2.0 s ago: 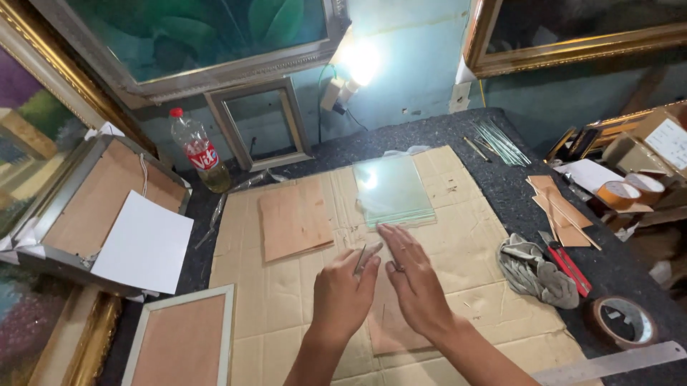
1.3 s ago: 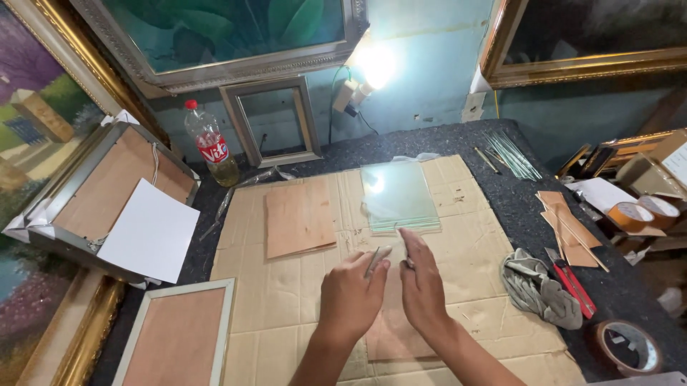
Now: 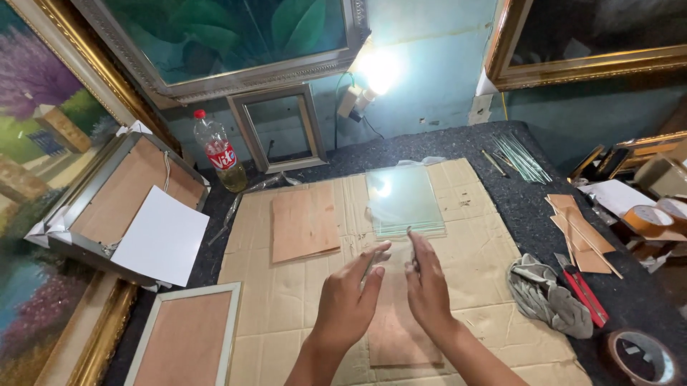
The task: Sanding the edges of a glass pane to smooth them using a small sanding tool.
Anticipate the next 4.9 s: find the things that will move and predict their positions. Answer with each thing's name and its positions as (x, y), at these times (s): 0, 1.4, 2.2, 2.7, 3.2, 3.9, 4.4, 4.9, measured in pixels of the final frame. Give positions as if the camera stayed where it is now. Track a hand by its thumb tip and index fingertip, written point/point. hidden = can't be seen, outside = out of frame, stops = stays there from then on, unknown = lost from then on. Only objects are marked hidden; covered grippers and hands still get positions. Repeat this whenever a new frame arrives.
clear glass pane: (384, 276) (379, 282) (376, 283) (375, 283) (373, 281) (378, 283) (379, 292) (383, 299)
small piece of sandpaper: (413, 261) (401, 272) (386, 270) (400, 262) (396, 263) (400, 267) (413, 270) (422, 267)
left hand: (379, 267)/(389, 243) (373, 264)/(381, 248) (371, 261)/(373, 259) (368, 263)/(377, 249) (365, 260)/(372, 247) (375, 263)/(378, 253) (377, 273)/(381, 261) (383, 282)/(386, 268)
right hand: (412, 263)/(410, 232) (403, 268)/(386, 241) (394, 267)/(375, 241) (401, 261)/(392, 233) (398, 262)/(387, 233) (399, 267)/(386, 240) (411, 268)/(401, 239) (423, 272)/(411, 241)

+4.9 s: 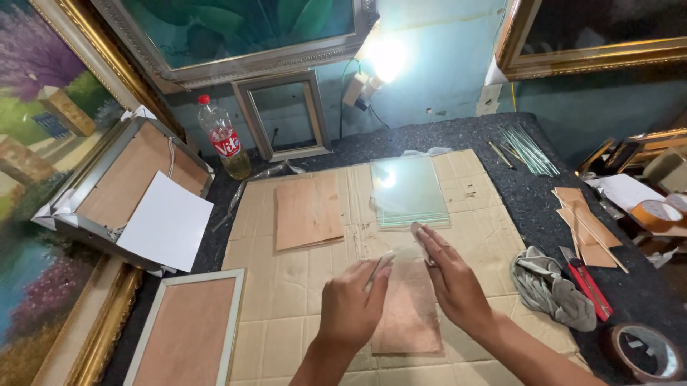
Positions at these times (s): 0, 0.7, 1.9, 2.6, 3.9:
clear glass pane: (386, 285) (386, 279) (391, 277) (377, 268) (383, 270)
small piece of sandpaper: (426, 255) (401, 267) (410, 271) (398, 261) (405, 251)
left hand: (387, 268)/(390, 255) (382, 263)/(384, 265) (391, 261)/(394, 266) (374, 251)/(384, 240) (378, 254)/(385, 246)
right hand: (427, 260)/(415, 229) (401, 268)/(386, 239) (405, 263)/(391, 233) (394, 257)/(384, 225) (403, 247)/(390, 221)

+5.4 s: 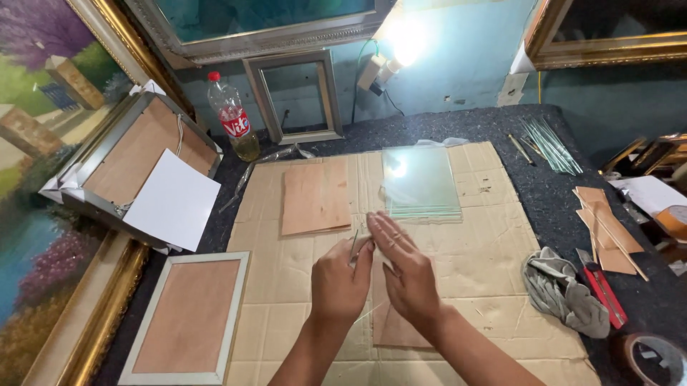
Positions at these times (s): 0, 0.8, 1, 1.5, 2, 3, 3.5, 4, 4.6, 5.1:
clear glass pane: (368, 266) (373, 266) (372, 268) (376, 269) (374, 269) (362, 266) (382, 261) (380, 266) stops
small piece of sandpaper: (384, 258) (398, 257) (385, 267) (387, 260) (384, 265) (437, 247) (451, 268) (438, 273) (429, 277) (439, 221)
left hand: (368, 244)/(372, 246) (367, 245)/(374, 238) (368, 253)/(369, 264) (372, 251)/(371, 266) (371, 250)/(368, 268) (348, 249)/(359, 245) (370, 245)/(378, 246) (369, 250)/(376, 246) stops
right hand: (386, 254)/(370, 221) (398, 247)/(382, 220) (385, 258)/(368, 236) (387, 251)/(372, 226) (383, 253)/(372, 229) (441, 255)/(434, 228) (377, 262)/(372, 222) (405, 252)/(410, 217) (423, 294)/(425, 278) (430, 248)/(441, 248)

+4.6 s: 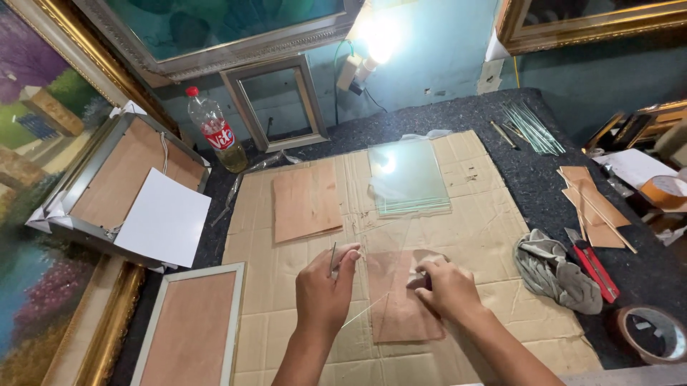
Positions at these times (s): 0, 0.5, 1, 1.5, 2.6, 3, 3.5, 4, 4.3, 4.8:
small piece of sandpaper: (422, 272) (423, 217) (378, 254) (401, 235) (381, 259) (407, 239) (398, 258) (385, 270) (399, 247) (382, 259)
left hand: (352, 253)/(360, 248) (354, 253)/(362, 249) (354, 251)/(362, 245) (356, 250)/(362, 244) (364, 250)/(367, 263) (367, 251)/(375, 246) (375, 256)/(381, 249) (372, 258)/(377, 263) (372, 249)/(378, 233) (366, 248)/(371, 256)
right hand: (417, 290)/(418, 274) (417, 244)/(427, 243) (384, 262)/(367, 216) (406, 244)/(399, 206) (390, 260)/(368, 221) (419, 249)/(395, 211) (411, 268)/(381, 223) (404, 288)/(373, 233) (403, 252)/(389, 213) (406, 277)/(370, 226)

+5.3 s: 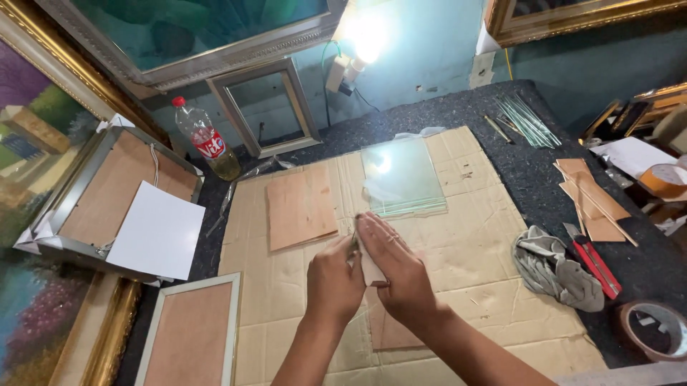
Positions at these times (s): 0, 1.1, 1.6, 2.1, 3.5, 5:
clear glass pane: (364, 265) (363, 270) (365, 269) (364, 272) (364, 243) (401, 239)
small piece of sandpaper: (371, 267) (389, 241) (396, 251) (410, 234) (379, 229) (417, 237)
left hand: (353, 251)/(360, 257) (354, 248)/(359, 242) (355, 252)/(361, 244) (354, 255)/(362, 248) (359, 225)/(368, 223) (398, 221)/(391, 243)
right hand: (368, 270)/(358, 225) (393, 243)/(388, 207) (402, 257)/(391, 215) (408, 243)/(415, 214) (379, 234)/(361, 203) (410, 238)/(411, 201)

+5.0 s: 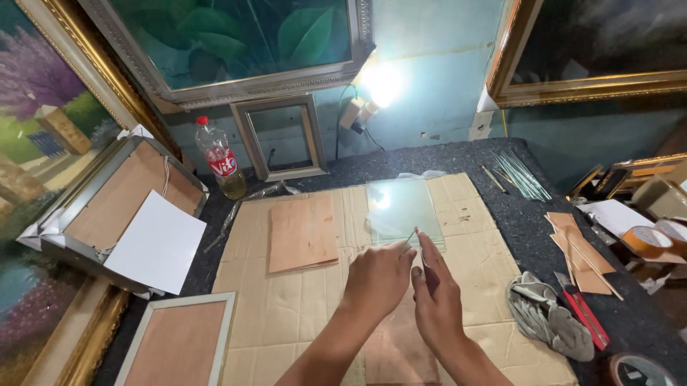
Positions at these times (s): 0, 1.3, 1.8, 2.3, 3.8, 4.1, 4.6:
clear glass pane: (410, 268) (365, 285) (360, 287) (366, 294) (373, 290) stops
small piece of sandpaper: (425, 268) (368, 275) (369, 281) (398, 266) (379, 276) (377, 282) (380, 272)
left hand: (409, 251)/(400, 272) (357, 266)/(357, 281) (355, 269)/(359, 276) (359, 273)/(362, 281) (369, 269)/(370, 277) (364, 274)/(366, 284) (369, 265)/(366, 281)
right hand: (419, 268)/(421, 234) (379, 285)/(361, 246) (375, 289)/(361, 247) (401, 274)/(402, 241) (380, 282)/(373, 245) (382, 288)/(367, 254) (385, 280)/(375, 243)

